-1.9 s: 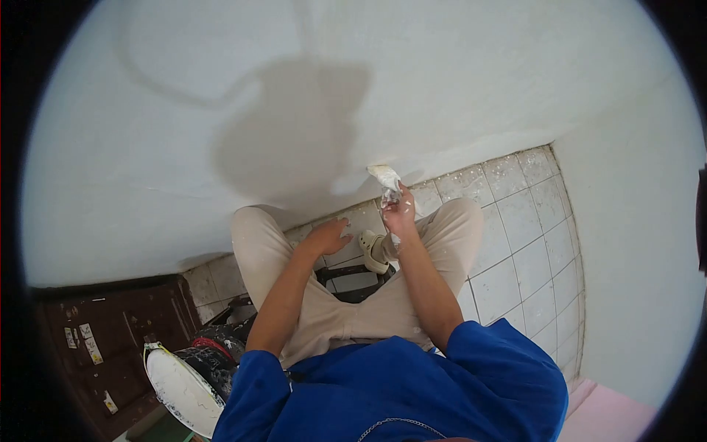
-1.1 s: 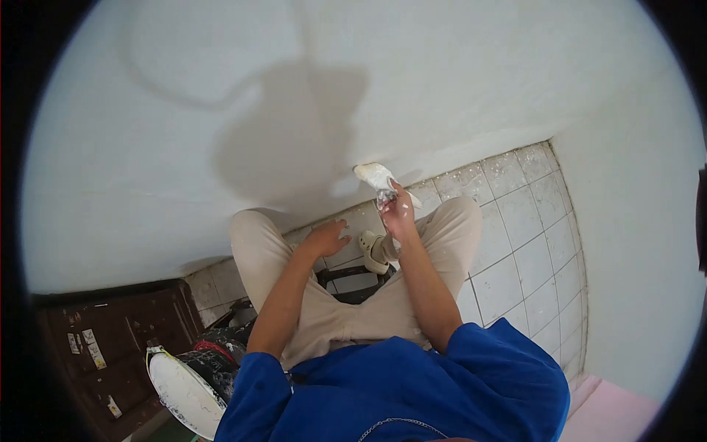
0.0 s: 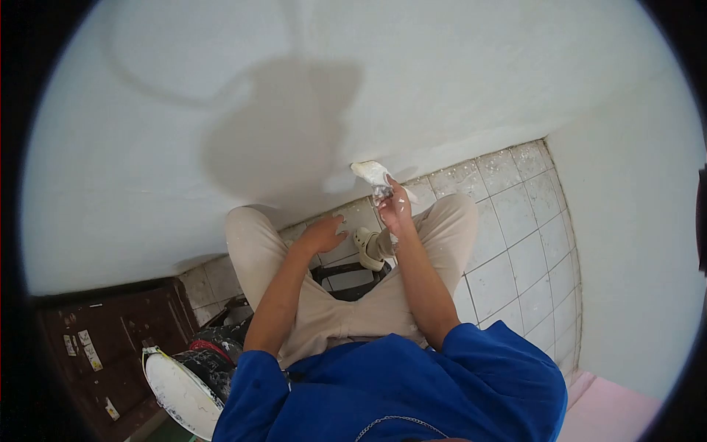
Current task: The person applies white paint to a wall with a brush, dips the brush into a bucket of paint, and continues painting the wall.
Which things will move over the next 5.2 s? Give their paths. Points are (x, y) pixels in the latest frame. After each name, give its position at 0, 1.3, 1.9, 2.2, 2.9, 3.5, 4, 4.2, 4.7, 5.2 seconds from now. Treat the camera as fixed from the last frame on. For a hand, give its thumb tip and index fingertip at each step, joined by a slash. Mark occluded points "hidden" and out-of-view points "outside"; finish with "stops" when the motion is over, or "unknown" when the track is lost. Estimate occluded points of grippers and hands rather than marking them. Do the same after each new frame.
white paint-covered paintbrush: (379, 177) (377, 174) (378, 183) (381, 183) (382, 174) (381, 185) (378, 174) (392, 175) (400, 181) (398, 169)
right hand: (388, 180)/(385, 180) (386, 178)/(382, 177) (385, 183)/(384, 183) (390, 185)/(389, 185) (391, 179)/(386, 180) (387, 185)/(386, 186) (389, 177)/(387, 175) (403, 179)/(397, 180) (402, 178)/(398, 179) (405, 173)/(400, 173)

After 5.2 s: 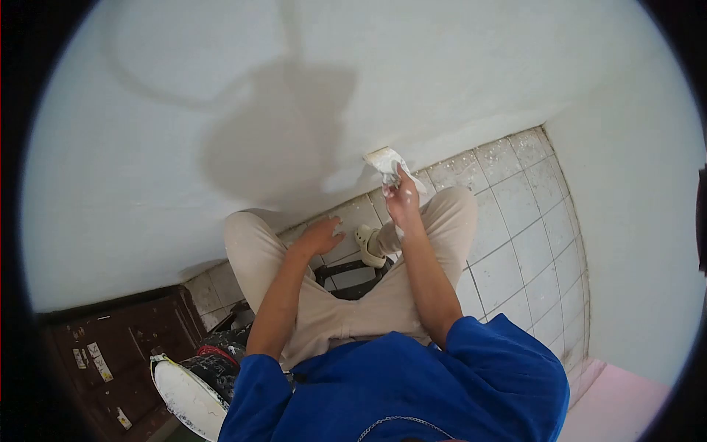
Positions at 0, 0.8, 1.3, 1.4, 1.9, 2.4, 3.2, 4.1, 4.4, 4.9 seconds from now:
white paint-covered paintbrush: (392, 165) (382, 171) (400, 165) (405, 167) (397, 171) (394, 163) (396, 164) (402, 164) (400, 164) (413, 159)
right hand: (399, 168)/(395, 168) (390, 171)/(383, 174) (410, 171)/(405, 170) (418, 170)/(412, 169) (404, 170)/(399, 171) (407, 162)/(400, 163) (404, 166)/(400, 166) (413, 169)/(406, 169) (408, 165)/(403, 165) (422, 165)/(417, 163)

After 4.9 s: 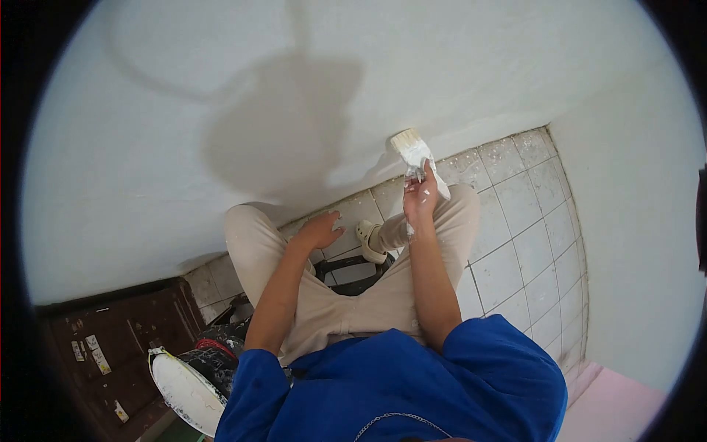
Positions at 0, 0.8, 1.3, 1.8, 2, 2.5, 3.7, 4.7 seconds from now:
white paint-covered paintbrush: (418, 156) (389, 165) (415, 149) (383, 169) (423, 148) (411, 153) outside (219, 408)
left hand: (343, 230)/(336, 219) (343, 229)/(337, 216) (346, 233)/(342, 220) (341, 232)/(337, 218) (344, 232)/(338, 219) (340, 231)/(335, 219) outside outside
right hand: (426, 162)/(421, 159) (397, 170)/(392, 169) (421, 167)/(413, 159) (389, 170)/(384, 168) (432, 164)/(428, 156) (421, 164)/(417, 159) outside/(228, 440) (219, 406)/(219, 403)

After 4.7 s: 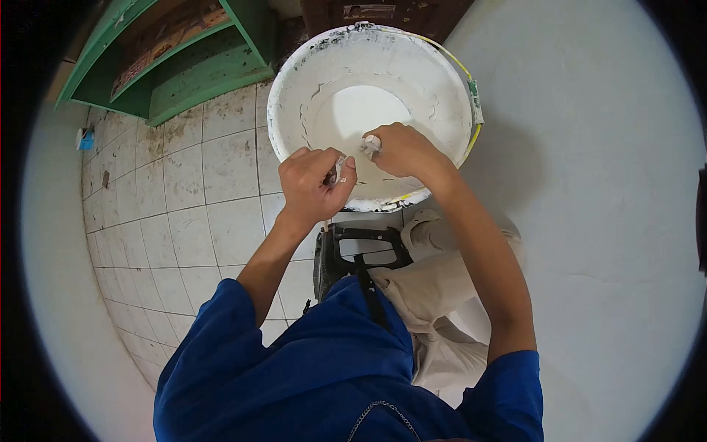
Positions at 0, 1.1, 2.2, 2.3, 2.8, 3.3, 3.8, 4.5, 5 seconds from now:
white paint-covered paintbrush: (368, 147) (492, 163) (494, 388) (475, 379) (476, 359) (481, 359) (472, 362) (484, 368) (480, 365)
left hand: (349, 162)/(337, 171) (353, 161)/(340, 172) (502, 313)/(499, 309) (500, 331)/(497, 327) (474, 328)/(473, 323) (471, 336)/(471, 329) (468, 332)/(469, 325) (465, 328)/(467, 322) (466, 327)/(467, 321)
right hand: (379, 157)/(371, 148) (497, 171)/(497, 164) (488, 392)/(487, 391) (472, 384)/(470, 383) (475, 362)/(472, 360) (480, 363)/(476, 361) (474, 365)/(470, 363) (481, 372)/(479, 369) (478, 369)/(476, 367)

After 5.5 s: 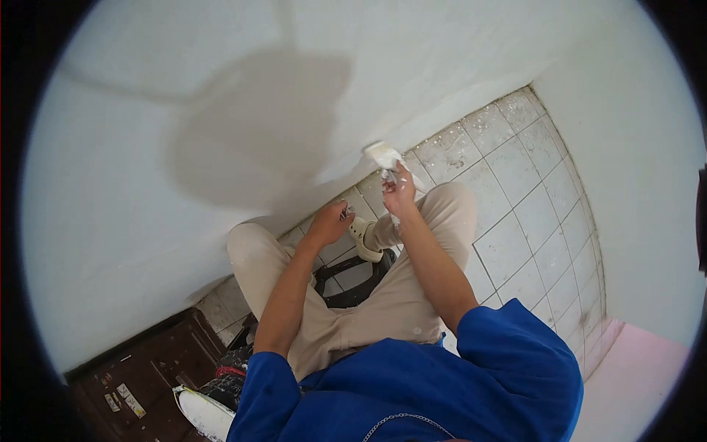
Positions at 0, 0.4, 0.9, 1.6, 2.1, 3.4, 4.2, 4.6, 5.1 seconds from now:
white paint-covered paintbrush: (390, 159) (384, 161) (376, 157) (376, 159) (370, 161) (368, 165) (383, 164) (383, 162) (373, 161)
right hand: (400, 159)/(393, 163) (394, 162)/(392, 163) (385, 160)/(382, 160) (383, 157)/(378, 161) (380, 167)/(378, 166) (379, 162)/(375, 167) (390, 161)/(387, 163) (388, 161)/(386, 162) (378, 163)/(376, 164)

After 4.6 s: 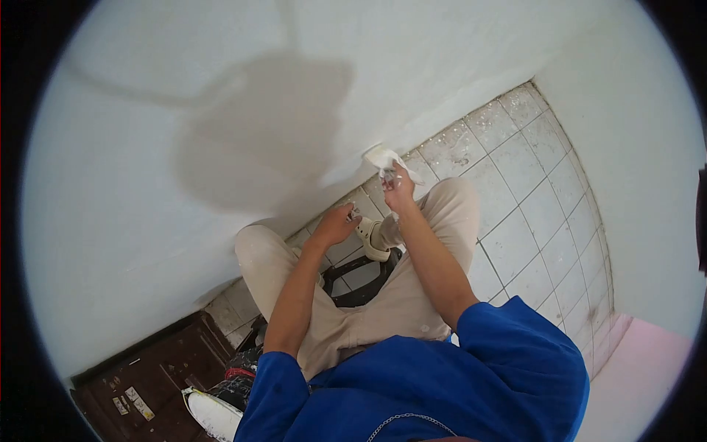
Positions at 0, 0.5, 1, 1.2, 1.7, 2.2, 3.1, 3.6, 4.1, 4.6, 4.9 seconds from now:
white paint-covered paintbrush: (388, 161) (378, 161) (380, 164) (372, 171) (359, 170) (377, 168) (385, 172) (378, 160) (374, 158) (390, 148) (399, 144)
right hand: (393, 160)/(391, 161) (383, 163)/(381, 163) (389, 168)/(385, 169) (380, 172)/(378, 174) (367, 174)/(367, 173) (386, 168)/(384, 169) (391, 170)/(388, 170) (390, 159)/(385, 162) (382, 157)/(379, 159) (400, 151)/(397, 151) (407, 145)/(405, 147)

